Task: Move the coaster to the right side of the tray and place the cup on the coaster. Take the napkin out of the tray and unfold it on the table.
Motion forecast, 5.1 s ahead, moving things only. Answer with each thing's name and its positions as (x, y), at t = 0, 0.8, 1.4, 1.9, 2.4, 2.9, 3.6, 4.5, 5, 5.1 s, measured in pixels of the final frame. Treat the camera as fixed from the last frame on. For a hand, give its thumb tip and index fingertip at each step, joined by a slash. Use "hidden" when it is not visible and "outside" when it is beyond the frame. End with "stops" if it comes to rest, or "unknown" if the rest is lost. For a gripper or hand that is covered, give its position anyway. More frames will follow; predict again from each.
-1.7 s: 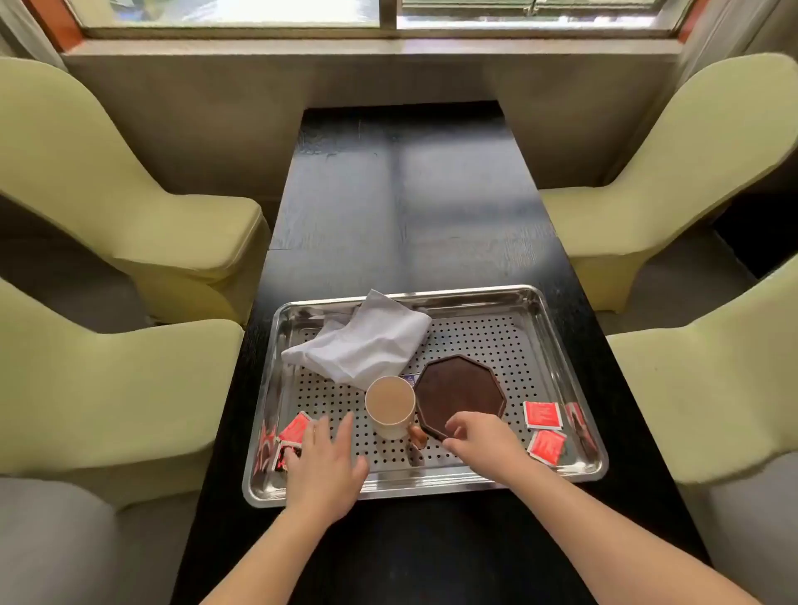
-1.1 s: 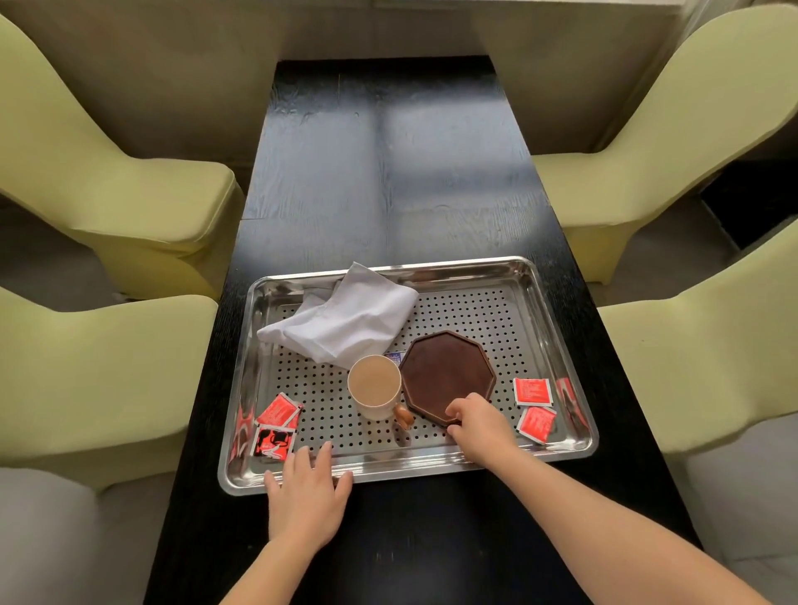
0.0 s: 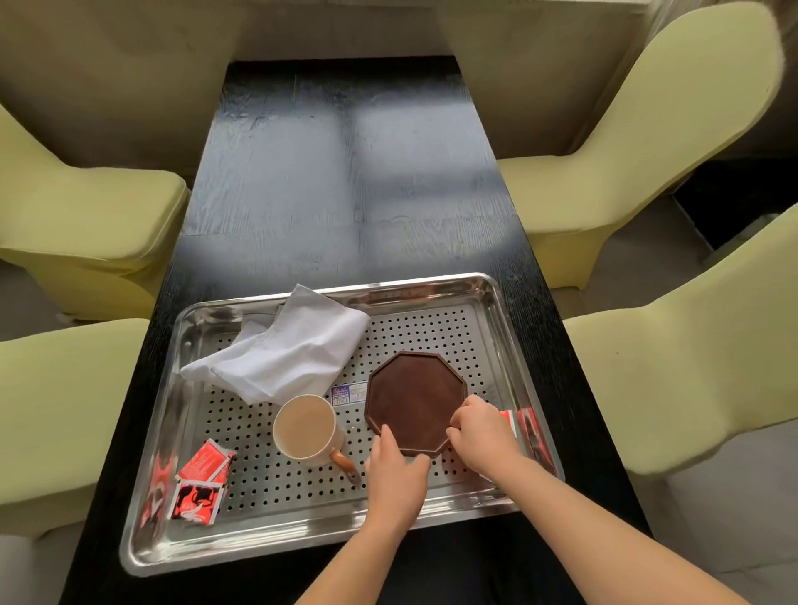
dark brown octagonal coaster: (415, 402) (435, 353) (436, 341) (430, 348) stops
beige cup with brown handle: (308, 430) (308, 430) (308, 430) (308, 430) (306, 431) (413, 337) (442, 328) (435, 328) stops
left hand: (420, 458)/(390, 423) (434, 393)/(405, 365) (428, 400)/(411, 365) (407, 508)/(405, 465) (302, 525)/(289, 498) (284, 515)/(272, 491) (282, 514)/(271, 488) (273, 523)/(262, 489) (270, 528)/(267, 495) (268, 529)/(267, 499)
right hand: (449, 421)/(450, 421) (465, 376)/(463, 375) (466, 384)/(459, 372) (410, 418)/(408, 403) (326, 464)/(336, 475) (422, 372)/(421, 385) (450, 355)/(449, 371) (322, 373)/(339, 372) (309, 353)/(320, 348) (308, 341)/(316, 337)

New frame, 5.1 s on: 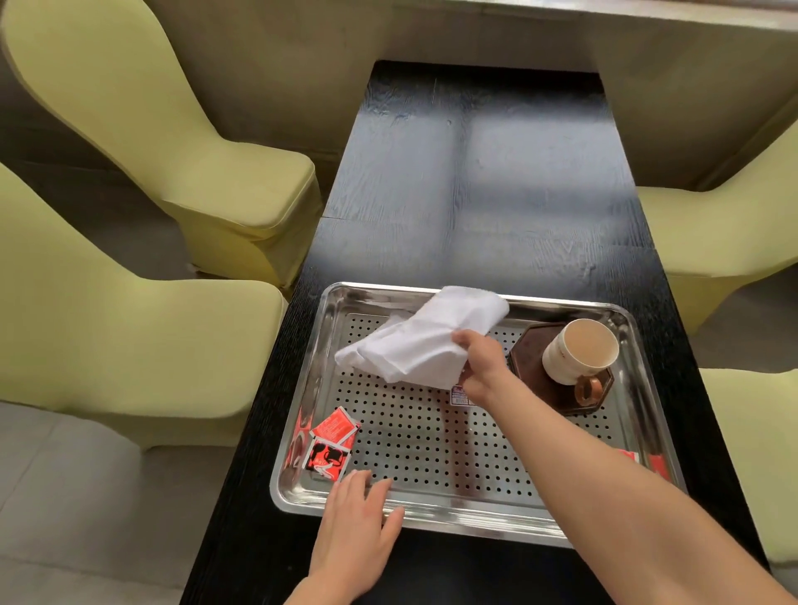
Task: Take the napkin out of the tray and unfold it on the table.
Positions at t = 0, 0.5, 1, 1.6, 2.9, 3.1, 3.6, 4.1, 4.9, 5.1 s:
white cloth napkin: (426, 338) (501, 385) (504, 549) outside (492, 601) (492, 601) (492, 601) (492, 601) (492, 601) outside
perforated steel tray: (475, 405) (475, 405) (475, 405) (475, 405) (476, 407) (475, 404) (477, 364) (478, 338) (479, 331) (479, 331)
left hand: (399, 502)/(392, 474) (398, 512)/(390, 483) (392, 513)/(382, 485) (392, 513)/(384, 484) (362, 510)/(370, 509) (361, 508)/(368, 507) (372, 450)/(377, 452) (380, 417)/(383, 418) (430, 495)/(417, 480) (446, 528)/(439, 507)
right hand: (450, 338)/(452, 335) (542, 397)/(524, 373) (586, 566)/(539, 510) outside (584, 541)/(579, 535) (582, 536)/(576, 529) (577, 482)/(571, 476) (574, 446)/(567, 441) (528, 487)/(524, 489) (494, 567)/(492, 541)

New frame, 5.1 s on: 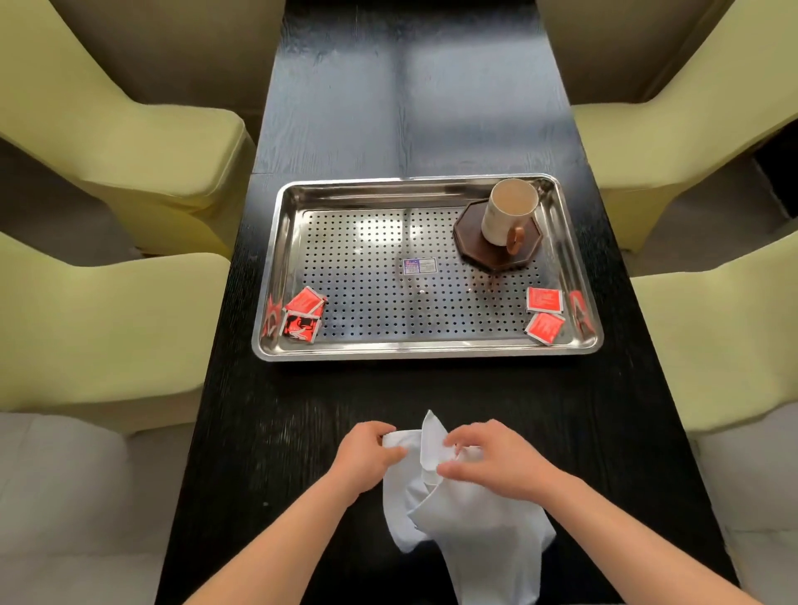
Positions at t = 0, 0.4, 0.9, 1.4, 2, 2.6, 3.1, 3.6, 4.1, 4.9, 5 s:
white cloth napkin: (468, 509) (453, 475) (417, 430) (422, 438) (420, 435) (436, 468) (440, 467) (439, 477) (464, 489) (440, 480) (437, 478)
left hand: (403, 446)/(398, 430) (342, 426)/(351, 426) (248, 439)/(256, 431) (256, 451)/(255, 448) (307, 453)/(303, 450) (297, 527)/(284, 526) (301, 482)/(297, 481) (350, 403)/(345, 395) (391, 413)/(381, 417) outside/(357, 571) outside
right hand: (438, 466)/(441, 448) (491, 438)/(491, 443) (593, 449)/(579, 446) (511, 456)/(505, 435) (520, 467)/(545, 505) (581, 490)/(586, 516) (460, 458)/(482, 429) (530, 557)/(509, 563) (594, 597)/(592, 592) (587, 578)/(580, 572) (584, 575)/(577, 570)

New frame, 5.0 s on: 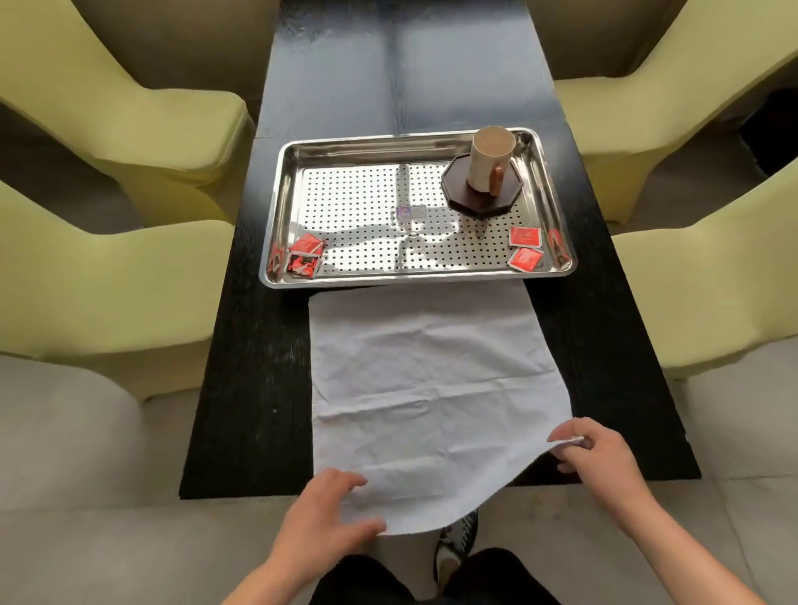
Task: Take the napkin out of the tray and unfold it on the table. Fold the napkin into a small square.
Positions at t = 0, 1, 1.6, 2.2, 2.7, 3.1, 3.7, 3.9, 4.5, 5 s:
white cloth napkin: (430, 399) (441, 394) (442, 425) (435, 394) (426, 372) stops
left hand: (388, 524)/(370, 479) (331, 529)/(342, 516) (303, 567)/(328, 554) (313, 402)/(311, 391) (313, 326)/(307, 314) (320, 316)/(312, 305) (360, 378)/(348, 340) (350, 397)/(318, 365) (312, 416)/(307, 423) (315, 390)/(326, 394)
right hand: (555, 449)/(547, 439) (576, 458)/(571, 449) (594, 511)/(589, 508) (556, 388)/(559, 395) (531, 321)/(538, 333) (530, 315)/(535, 325) (505, 355)/(512, 322) (510, 373)/(520, 340) (522, 428)/(522, 398) (508, 427)/(509, 396)

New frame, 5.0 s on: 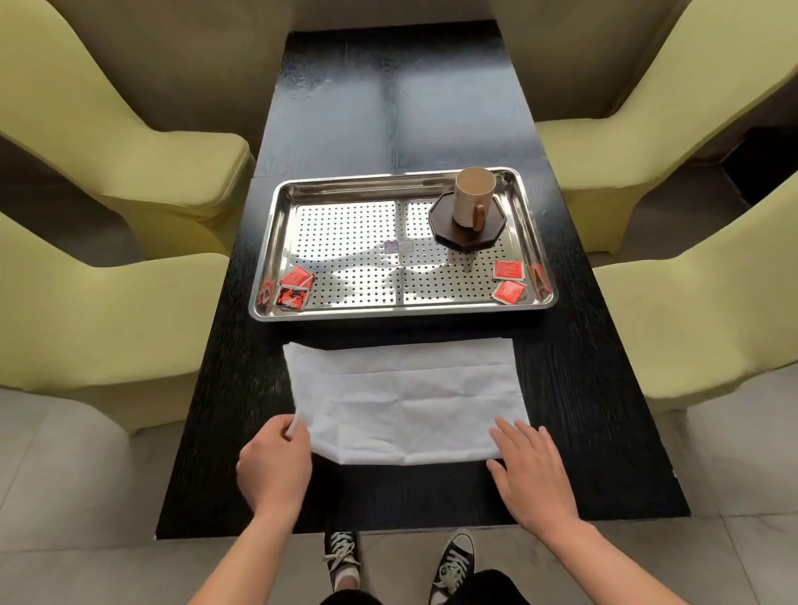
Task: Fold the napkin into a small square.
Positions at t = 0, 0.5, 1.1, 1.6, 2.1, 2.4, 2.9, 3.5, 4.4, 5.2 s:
white cloth napkin: (405, 400) (441, 395) (456, 395) (460, 399) (462, 400) (461, 400) (452, 417) (441, 443) (441, 411) (440, 409)
left hand: (295, 424)/(306, 428) (439, 414)/(438, 411) (512, 414)/(510, 415) (528, 438)/(526, 425) (411, 441)/(406, 434) (415, 440)/(398, 427) (400, 465)/(404, 467) (375, 499)/(367, 470) (380, 404)/(383, 402) (401, 424)/(407, 390)
right hand: (491, 462)/(492, 429) (434, 357)/(441, 386) (497, 355)/(504, 368) (508, 355)/(511, 363) (531, 411)/(531, 404) (528, 417)/(530, 415) (515, 454)/(527, 450) (512, 506)/(514, 497) (499, 405)/(499, 398) (474, 411)/(470, 388)

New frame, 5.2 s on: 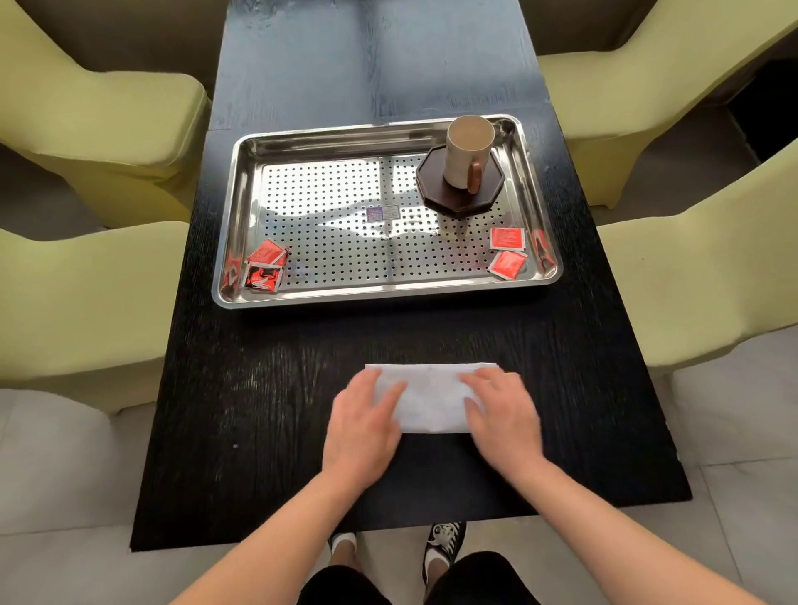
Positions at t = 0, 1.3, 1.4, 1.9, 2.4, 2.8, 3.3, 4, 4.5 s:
white cloth napkin: (433, 398) (433, 398) (434, 398) (439, 395) (445, 395) (468, 394) (475, 392) (470, 395) (466, 393)
left hand: (391, 419)/(397, 382) (382, 393)/(362, 388) (381, 393)/(383, 398) (378, 389)/(381, 390) (410, 394)/(405, 371) (449, 389)/(439, 350) (484, 396)/(477, 367) (497, 456)/(484, 399) (478, 424)/(457, 373)
right hand: (470, 402)/(465, 377) (422, 381)/(431, 359) (423, 382)/(432, 359) (434, 423)/(435, 402) (452, 397)/(452, 377) (491, 392)/(484, 374) (514, 399)/(499, 379) (494, 411)/(505, 379) (481, 418)/(488, 374)

